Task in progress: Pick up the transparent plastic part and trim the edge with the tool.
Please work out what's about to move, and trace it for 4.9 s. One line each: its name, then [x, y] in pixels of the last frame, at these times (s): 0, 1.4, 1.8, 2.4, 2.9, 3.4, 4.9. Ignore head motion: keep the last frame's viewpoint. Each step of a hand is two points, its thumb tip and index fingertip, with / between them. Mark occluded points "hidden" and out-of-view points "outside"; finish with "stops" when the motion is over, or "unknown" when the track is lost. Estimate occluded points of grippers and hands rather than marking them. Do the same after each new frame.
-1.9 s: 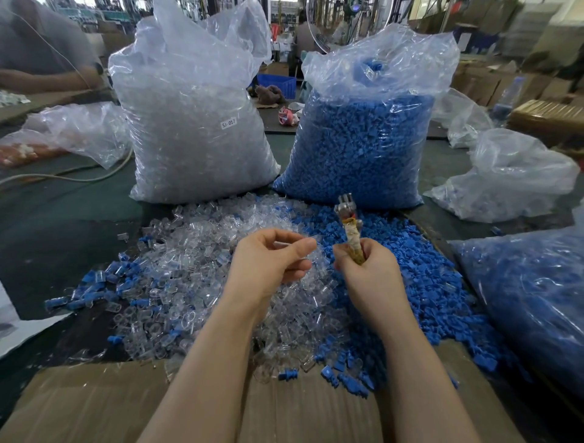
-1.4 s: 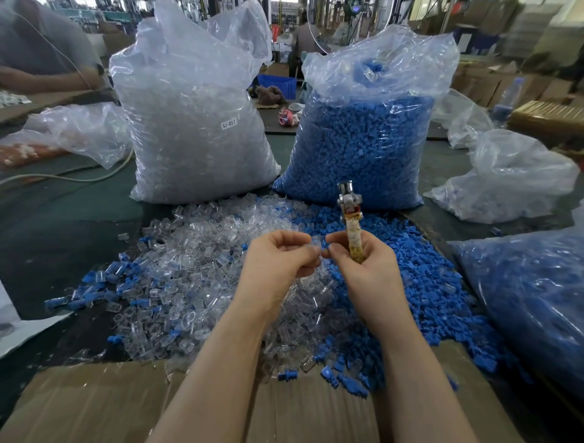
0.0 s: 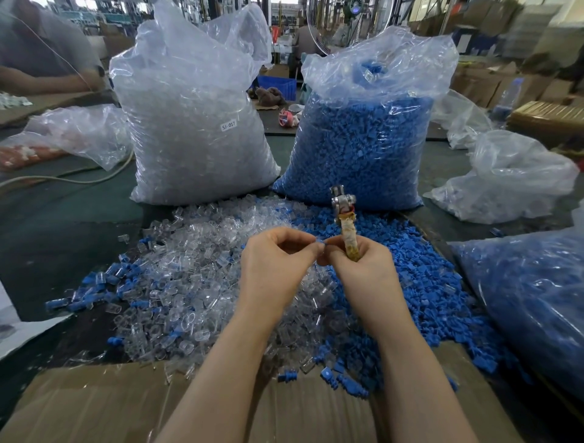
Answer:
metal pliers with taped handle: [347, 223] [321, 252] [348, 254] [349, 260] [342, 262] [343, 264] [342, 227]
small transparent plastic part: [318, 243] [296, 237] hidden hidden hidden hidden hidden
small transparent plastic part: hidden hidden hidden hidden hidden [302, 257] [313, 242]
left hand: [321, 245]/[318, 243] [287, 234]/[290, 232] unknown
right hand: [325, 246]/[320, 249] [324, 282]/[324, 280] [351, 274]/[358, 277] [349, 274]/[359, 277] [348, 278]/[359, 280] [349, 279]/[361, 280] [319, 248]/[324, 247]

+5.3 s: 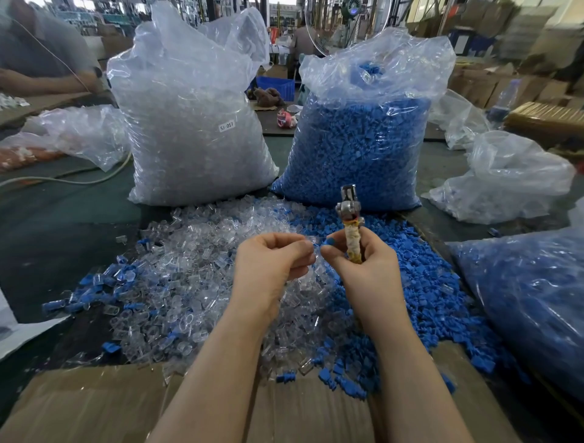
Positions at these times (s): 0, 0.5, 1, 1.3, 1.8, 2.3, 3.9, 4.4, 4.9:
metal pliers with taped handle: [351, 227] [354, 224] [348, 225] [336, 227] [330, 248] [329, 252] [358, 258] [354, 264] [352, 259]
small blue plastic part: [328, 242] [323, 238] [327, 236] [323, 236] [306, 226] hidden hidden hidden hidden
left hand: [311, 246]/[305, 241] [323, 247]/[318, 243] [324, 243]/[323, 240] [324, 241]/[319, 239] [301, 233]/[302, 230] [302, 236]/[305, 232] unknown
right hand: [320, 247]/[329, 244] [327, 238]/[333, 245] [329, 239]/[332, 246] [322, 249]/[327, 256] [320, 276]/[320, 270] [329, 282]/[327, 277] [362, 279]/[372, 277] [358, 285]/[369, 282] [356, 277]/[370, 280]

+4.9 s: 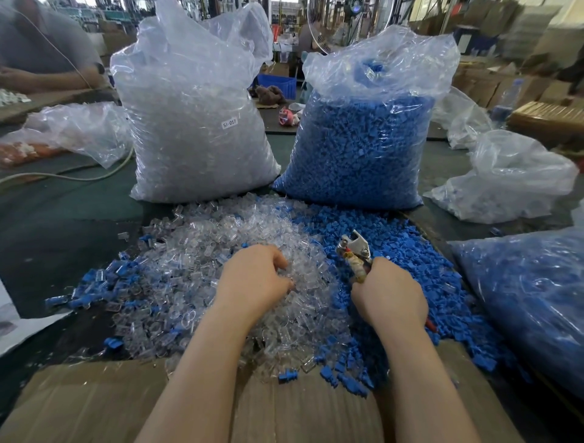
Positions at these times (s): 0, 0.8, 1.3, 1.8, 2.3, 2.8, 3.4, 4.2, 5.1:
metal pliers with taped handle: [355, 257] [362, 235] [358, 229] [357, 226] [351, 223] [348, 224] [348, 223] [345, 223] [335, 249]
small transparent plastic part: hidden [297, 244] [296, 240] [305, 240] [309, 238] [312, 240] [315, 239] [320, 236] [311, 233]
small blue plastic part: hidden hidden hidden hidden hidden [319, 237] [322, 235] [325, 233] [310, 226]
left hand: [292, 278]/[288, 262] [299, 248]/[294, 244] [291, 243]/[294, 236] [305, 242]/[299, 238] [310, 244]/[304, 236] [315, 247]/[315, 240] [314, 238]/[307, 232] [323, 244]/[321, 238] [308, 234]/[308, 232]
right hand: [359, 275]/[372, 278] [348, 253]/[349, 254] [343, 245]/[342, 244] [336, 238]/[342, 246] [327, 235]/[334, 245] [324, 238]/[328, 244] [324, 233]/[330, 242] [328, 236]/[330, 241] [326, 275]/[328, 266]

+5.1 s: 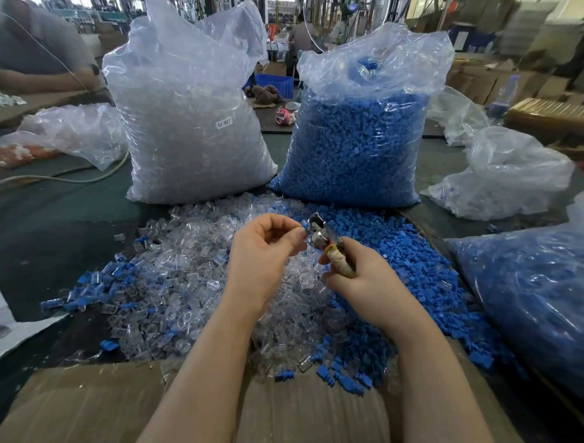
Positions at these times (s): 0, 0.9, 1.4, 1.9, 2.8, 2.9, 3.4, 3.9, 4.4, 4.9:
metal pliers with taped handle: [330, 248] [327, 249] [351, 246] [360, 253] [348, 248] [350, 241] [348, 229] [358, 229] stops
left hand: [303, 233]/[302, 231] [301, 236]/[300, 234] [136, 246]/[140, 239] [107, 260]/[113, 246] [298, 267]/[291, 259] [293, 257]/[292, 261] [327, 270]/[331, 251] [324, 249]/[317, 247] [321, 252]/[310, 247] [313, 271]/[312, 269]
right hand: [322, 273]/[323, 265] [326, 276]/[324, 275] [349, 261]/[357, 269] [358, 270]/[372, 272] [346, 261]/[356, 269] [341, 254]/[354, 261] [320, 249]/[328, 247] [324, 253]/[335, 249] [330, 245]/[340, 241] [332, 245]/[341, 240]

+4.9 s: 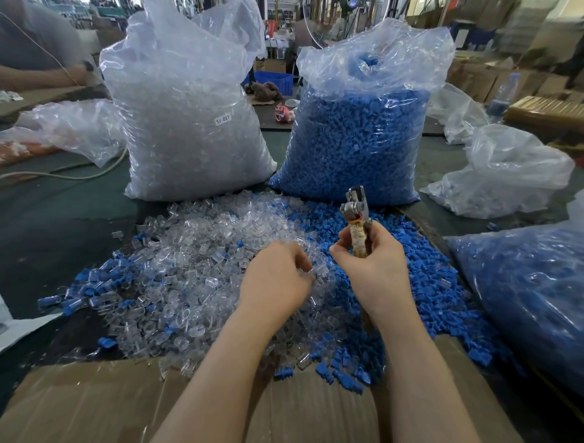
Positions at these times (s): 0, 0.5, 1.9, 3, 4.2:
metal pliers with taped handle: [357, 224] [360, 219] [341, 219] [328, 246] [357, 256]
small transparent plastic part: hidden [306, 235] [321, 235] [304, 228] hidden
left hand: [312, 269]/[311, 266] [306, 234]/[299, 235] [319, 234]/[315, 238] [301, 228]/[303, 229] [136, 237]/[137, 226]
right hand: [332, 243]/[340, 238] [327, 236]/[338, 233] [323, 237]/[329, 236] [324, 271]/[326, 269] [359, 273]/[370, 271]

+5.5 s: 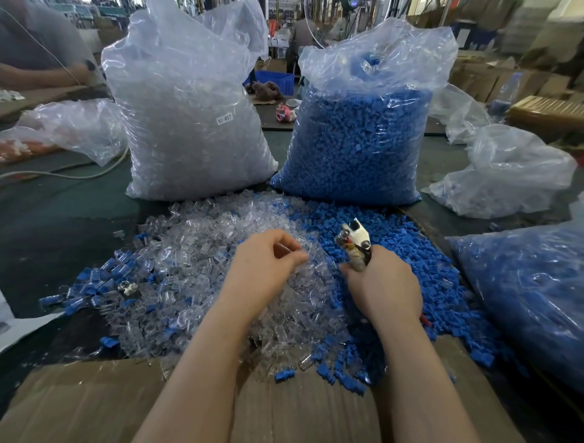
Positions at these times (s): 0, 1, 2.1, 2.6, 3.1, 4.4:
metal pliers with taped handle: [354, 246] [346, 256] [356, 227] [347, 228] [339, 226] [332, 246]
small transparent plastic part: [302, 254] [297, 238] [310, 237] [316, 242] [319, 245] [310, 233]
left hand: [307, 251]/[303, 251] [287, 241]/[299, 234] [307, 240]/[307, 239] [312, 242]/[313, 240] [316, 247]/[321, 239] [306, 233]/[307, 229]
right hand: [341, 259]/[360, 267] [347, 267]/[356, 275] [335, 244]/[333, 239] [323, 246]/[330, 244] [326, 244]/[327, 241] [322, 270]/[324, 264]

